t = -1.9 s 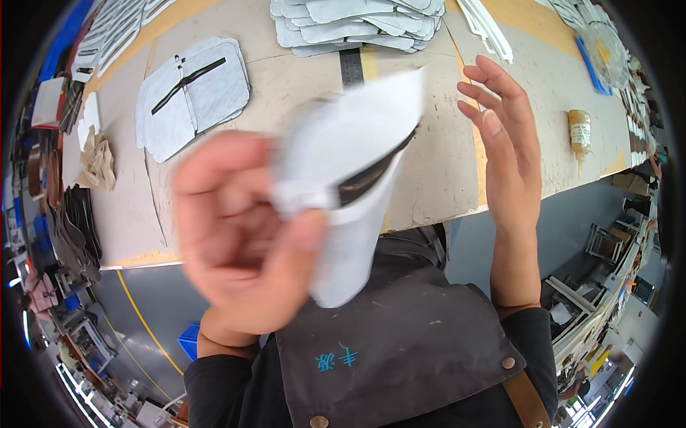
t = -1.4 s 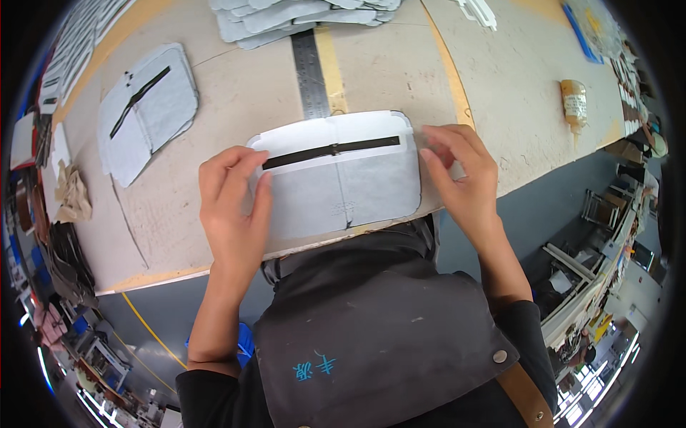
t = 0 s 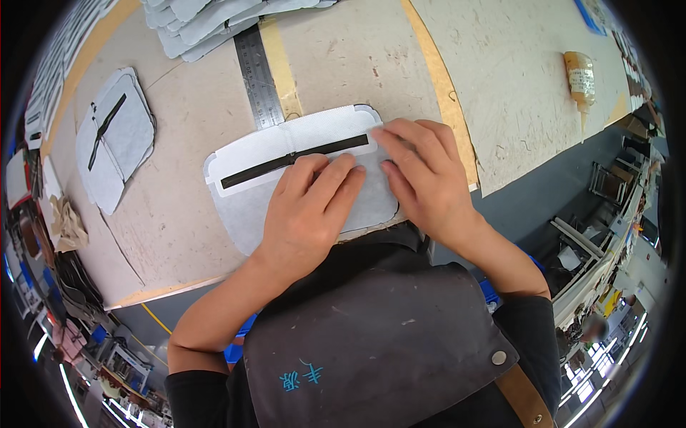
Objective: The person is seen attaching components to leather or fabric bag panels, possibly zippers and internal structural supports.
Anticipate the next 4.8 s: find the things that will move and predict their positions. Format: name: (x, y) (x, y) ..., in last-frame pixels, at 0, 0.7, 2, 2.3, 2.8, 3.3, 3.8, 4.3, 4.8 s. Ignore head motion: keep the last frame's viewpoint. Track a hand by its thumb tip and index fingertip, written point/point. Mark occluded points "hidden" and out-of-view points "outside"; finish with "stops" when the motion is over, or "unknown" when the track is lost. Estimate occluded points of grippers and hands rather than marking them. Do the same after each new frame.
left hand: (342, 198)/(353, 170) (215, 218)/(213, 195) (325, 166)/(323, 160) (279, 179)/(273, 169) (244, 192)/(238, 185) (244, 197)/(242, 185) (259, 228)/(252, 201) (242, 216)/(235, 189) (295, 158)/(289, 123)
right hand: (397, 167)/(381, 133) (402, 166)/(380, 136) (378, 169)/(359, 154) (377, 172)/(356, 144) (343, 190)/(303, 174) (342, 204)/(302, 182) (354, 213)/(321, 181) (383, 188)/(363, 148) (333, 148)/(310, 113)

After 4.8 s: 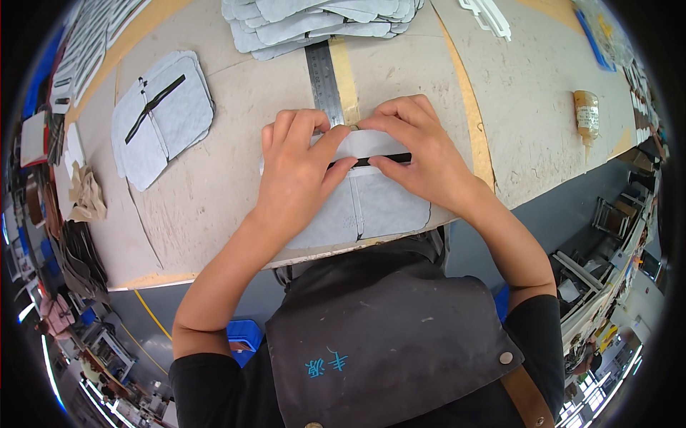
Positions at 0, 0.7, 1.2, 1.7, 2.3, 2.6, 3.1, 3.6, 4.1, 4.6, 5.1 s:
left hand: (344, 164)/(346, 132) (343, 152)/(343, 143) (344, 150)/(343, 146) (344, 150)/(346, 129) (376, 139)/(361, 139) (373, 138)/(359, 139) (374, 140)/(358, 140) (357, 146)/(338, 141) (336, 142)/(324, 134) (320, 142)/(324, 127) (310, 148)/(311, 125)
right hand: (378, 160)/(367, 126) (376, 157)/(363, 136) (372, 163)/(359, 142) (380, 170)/(367, 137) (408, 188)/(396, 167) (407, 188)/(396, 167) (405, 189)/(390, 163) (401, 187)/(383, 158) (385, 189)/(364, 162) (357, 193)/(335, 171) (359, 190)/(337, 162)

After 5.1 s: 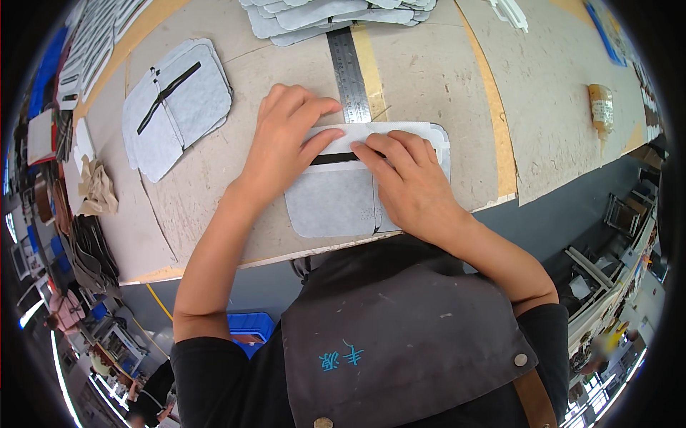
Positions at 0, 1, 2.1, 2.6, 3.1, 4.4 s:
gray fabric bag panel with white-framed zipper slot: (367, 180) (350, 163) (371, 176) (390, 177) (400, 188) (398, 188)
left hand: (333, 135)/(334, 112) (355, 182)/(351, 118) (293, 213)/(286, 159) (331, 162)/(331, 122) (407, 139)/(402, 134) (369, 129)/(364, 124)
right hand: (383, 178)/(361, 149) (334, 170)/(353, 116) (410, 198)/(421, 150) (449, 182)/(452, 142) (441, 164)/(442, 132) (449, 165)/(447, 136)

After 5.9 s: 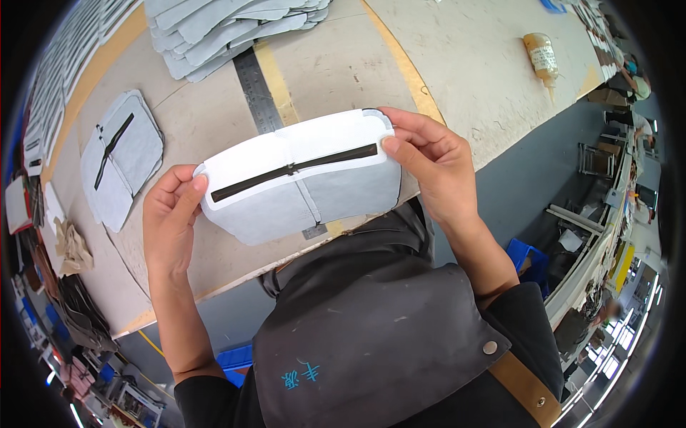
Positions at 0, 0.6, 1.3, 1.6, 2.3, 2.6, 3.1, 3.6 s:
gray fabric bag panel with white-framed zipper slot: (300, 182) (295, 181) (304, 162) (312, 160) outside stops
left hand: (201, 177)/(206, 174) (202, 173)/(206, 169) (284, 188)/(267, 134) (291, 175)/(271, 125) (217, 119)/(209, 121) (270, 291)/(269, 292) (284, 301)/(277, 287) (274, 292)/(266, 287)
right hand: (385, 142)/(378, 112) (379, 148)/(374, 111) (346, 145)/(333, 97) (342, 160)/(323, 114) (395, 114)/(402, 124) (342, 160)/(355, 165) (348, 252)/(336, 248) (348, 239)/(339, 236)

